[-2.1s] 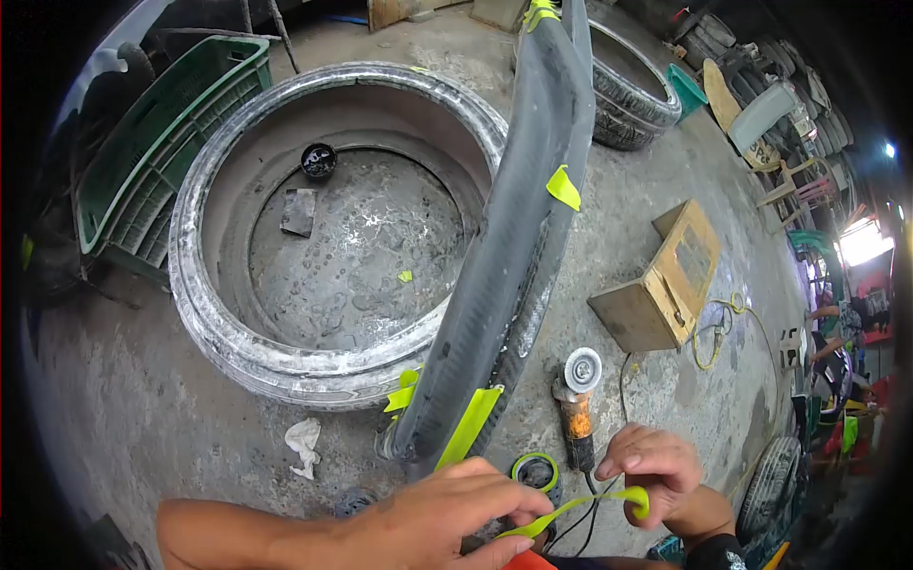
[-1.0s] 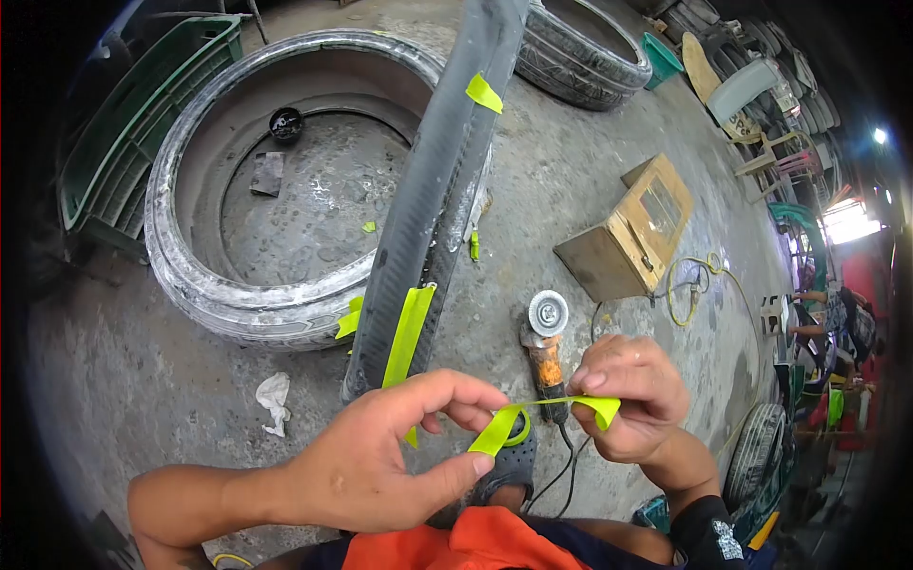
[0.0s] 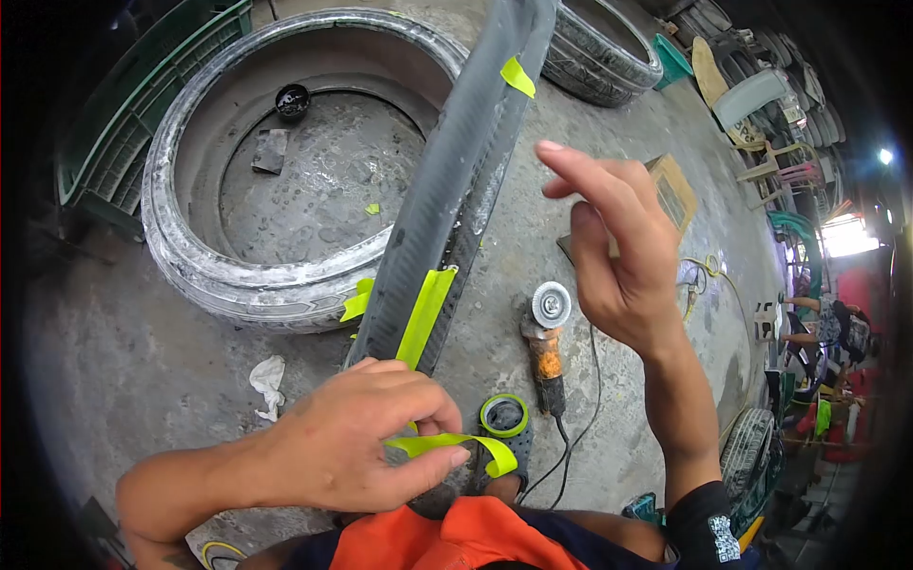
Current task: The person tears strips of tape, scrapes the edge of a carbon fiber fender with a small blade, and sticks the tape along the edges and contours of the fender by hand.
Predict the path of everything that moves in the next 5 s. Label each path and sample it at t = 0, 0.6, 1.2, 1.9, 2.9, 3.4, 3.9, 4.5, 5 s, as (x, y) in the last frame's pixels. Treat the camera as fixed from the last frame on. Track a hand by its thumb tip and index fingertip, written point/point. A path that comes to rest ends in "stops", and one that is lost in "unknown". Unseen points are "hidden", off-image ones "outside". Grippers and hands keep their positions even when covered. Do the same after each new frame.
long strip of neon green tape: (456, 442) (452, 444) (230, 128) (431, 77) (450, 76) stops
small metal blade: (645, 239) (645, 239) (648, 239) (627, 207) (554, 212) (546, 222) (553, 224) (544, 218) (544, 215)
left hand: (455, 465)/(450, 440) (447, 469)/(448, 438) (250, 209)/(250, 118) (486, 148)/(416, 93) (475, 166)/(441, 110) (485, 171)/(449, 115) (484, 144)/(452, 115) (490, 154)/(451, 116) (494, 166)/(455, 121)
right hand: (581, 225)/(534, 163) (546, 257)/(528, 238) (654, 248)/(659, 239) (635, 218)/(626, 213) (562, 222)/(571, 211) (553, 227)/(561, 224) (567, 225)/(569, 224) (556, 228)/(564, 221) (549, 229)/(559, 231)

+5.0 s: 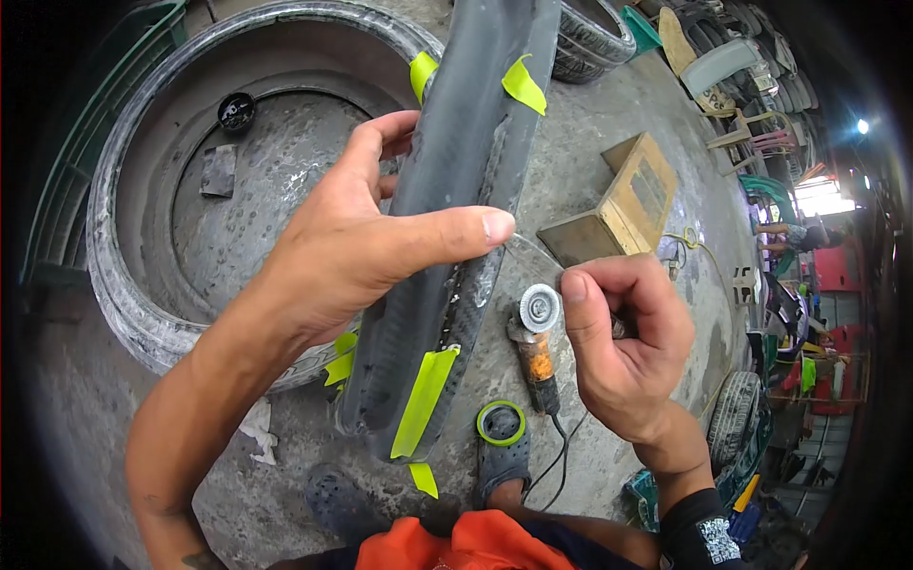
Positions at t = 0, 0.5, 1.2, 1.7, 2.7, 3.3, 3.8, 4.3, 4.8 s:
small metal blade: (552, 259) (563, 263) (555, 288) (543, 298) (540, 293) (525, 302) (533, 303) (535, 302) (538, 296)
left hand: (501, 224)/(431, 136) (488, 200)/(436, 133) (464, 290)/(420, 135) (461, 289)/(420, 134) (466, 292)/(422, 144) (480, 277)/(436, 148) (464, 249)/(440, 148) (471, 295)/(429, 147) (476, 294)/(431, 147)
right hand: (563, 285)/(573, 285) (589, 278)/(580, 274) (574, 304)/(582, 293) (564, 310)/(572, 301) (559, 309)/(569, 306) (552, 309)/(549, 305) (557, 318)/(564, 312) (552, 321)/(560, 313) (561, 313)/(568, 307)

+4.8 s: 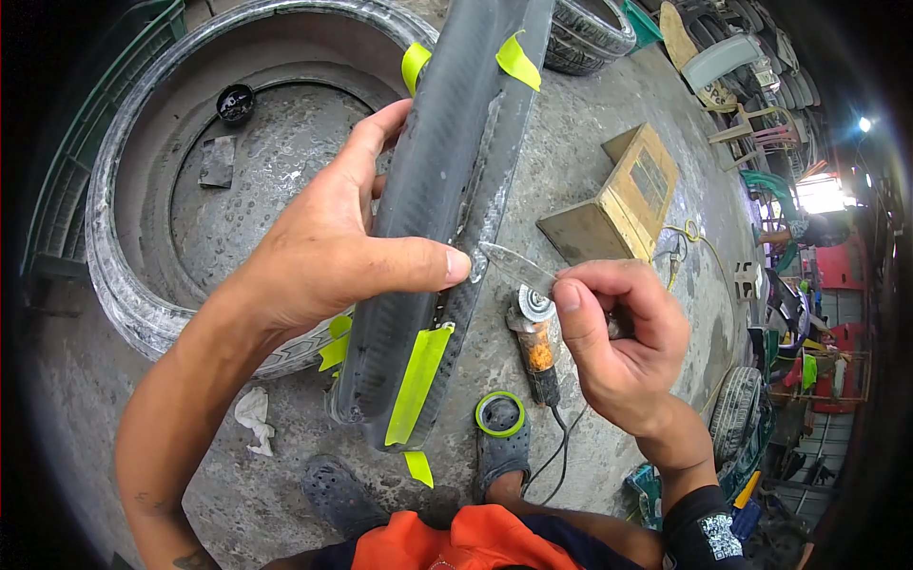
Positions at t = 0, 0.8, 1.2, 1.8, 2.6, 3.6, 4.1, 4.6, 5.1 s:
long strip of neon green tape: (414, 64) (414, 64) (414, 64) (392, 69) (270, 157) (522, 394) (496, 455) (554, 474) (553, 370)
small metal blade: (534, 272) (548, 262) (546, 251) (410, 226) (642, 314) (655, 215) (647, 219) (674, 235) (674, 235)
left hand: (468, 265)/(425, 126) (473, 212)/(431, 125) (470, 189)/(434, 130) (425, 140)/(406, 113) (258, 200)/(267, 171) (526, 432)/(507, 191) (494, 412)/(467, 205) (508, 521)/(535, 370) (495, 520)/(480, 358)
right hand: (558, 290)/(566, 283) (569, 280)/(571, 272) (570, 269)/(574, 261) (609, 244)/(600, 246) (649, 296)/(651, 280) (641, 217)/(639, 200) (635, 221)/(640, 205) (636, 222)/(646, 203) (563, 423)/(535, 293)

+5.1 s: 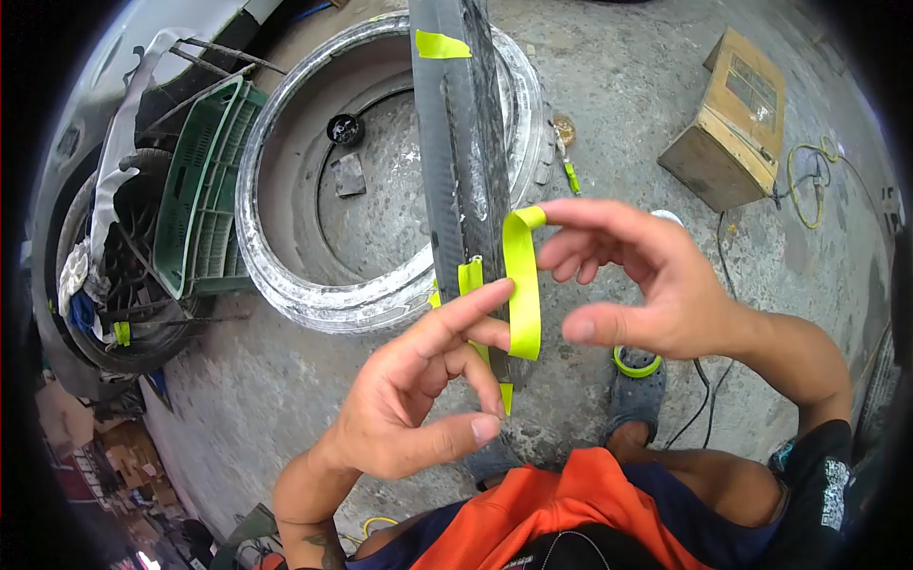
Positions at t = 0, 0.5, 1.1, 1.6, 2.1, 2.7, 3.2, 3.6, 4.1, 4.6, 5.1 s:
long strip of neon green tape: (522, 282) (530, 313) (535, 294) (823, 322) (535, 297) (511, 222) (449, 191) stops
left hand: (493, 430)/(495, 282) (504, 466)/(535, 335) (475, 444)/(502, 336) (416, 347)/(425, 323) (420, 358)/(425, 331) (417, 324)/(417, 299) (424, 309)/(436, 266) (451, 304)/(471, 255) (454, 298)/(474, 249) (436, 296)/(475, 251) (434, 299)/(476, 251)
right hand: (572, 344)/(542, 219) (567, 262)/(546, 241) (664, 199)/(618, 196) (859, 189)/(801, 140) (610, 318)/(638, 192) (522, 191)/(535, 76) (478, 151)/(468, 68) (465, 154)/(446, 69) (466, 149)/(449, 67) (451, 132)/(447, 47) (456, 130)/(451, 42)

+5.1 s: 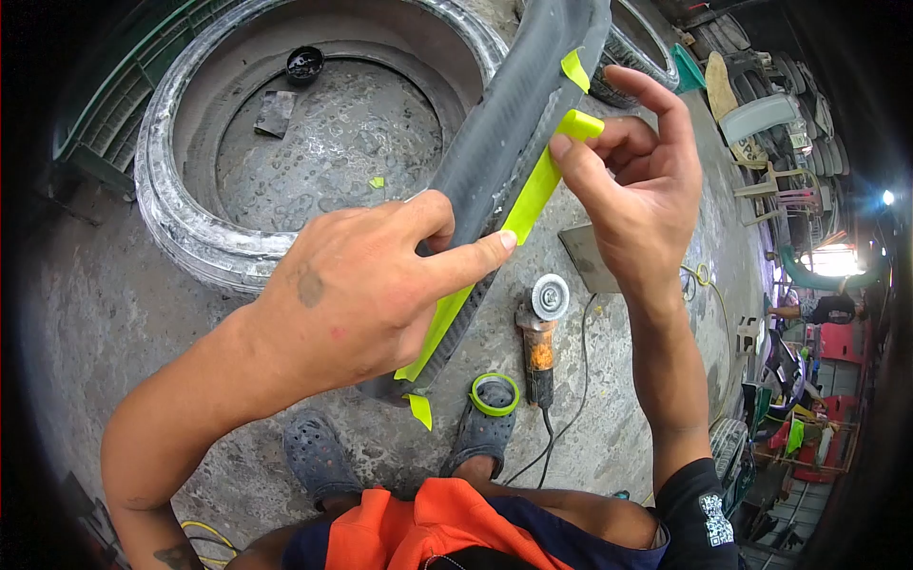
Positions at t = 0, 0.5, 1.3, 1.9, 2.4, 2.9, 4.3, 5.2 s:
long strip of neon green tape: (542, 181) (537, 185) (566, 278) (545, 256) (506, 262) (513, 262) (559, 172) (589, 185)
left hand: (415, 280)/(505, 248) (412, 282)/(506, 246) (433, 294)/(496, 248) (414, 288)/(496, 249) (401, 294)/(490, 241) (412, 288)/(497, 252) (435, 275)/(514, 244) (501, 243)/(506, 235)
right hand: (560, 139)/(602, 80) (562, 140)/(610, 72) (568, 302)/(619, 263) (822, 495)/(881, 382) (835, 497)/(860, 443) unknown

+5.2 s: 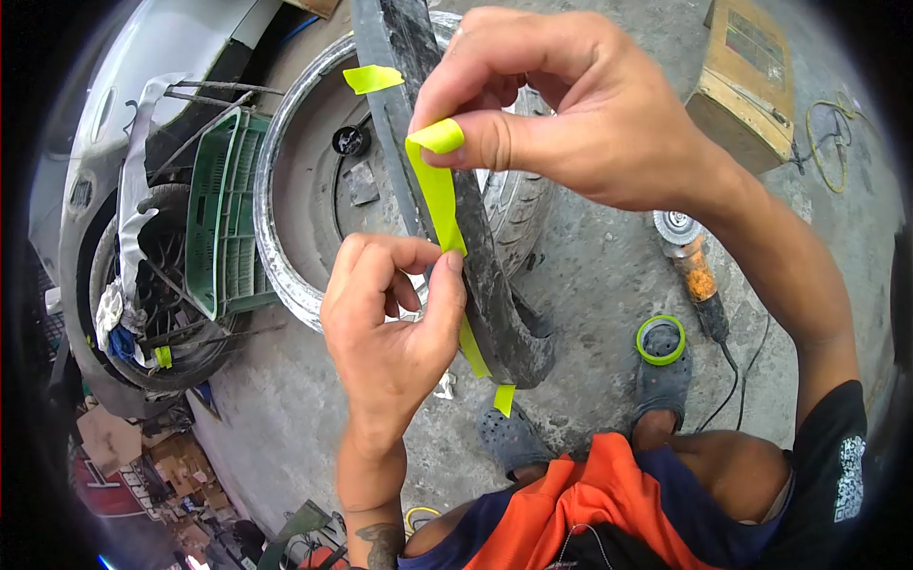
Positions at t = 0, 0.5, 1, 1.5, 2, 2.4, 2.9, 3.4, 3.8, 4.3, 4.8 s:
long strip of neon green tape: (437, 188) (409, 174) (412, 168) (427, 176) (431, 186) stops
left hand: (447, 265)/(434, 265) (438, 257)/(425, 266) (433, 253)/(421, 267) (463, 265)/(441, 276) (456, 267)/(438, 283) (457, 266)/(439, 282) (453, 265)/(436, 280) (454, 269)/(437, 281) (457, 275)/(437, 279) (454, 274)/(434, 281) (458, 278)/(434, 294)
right hand: (443, 165)/(417, 144) (408, 114)/(400, 108) (428, 101)/(422, 107) (431, 125)/(421, 104) (431, 144)/(414, 116) (426, 141)/(408, 113) (424, 137)/(418, 106) (425, 131)/(422, 112) (421, 132)/(418, 113) (417, 135)/(418, 118) (418, 99)/(435, 44)

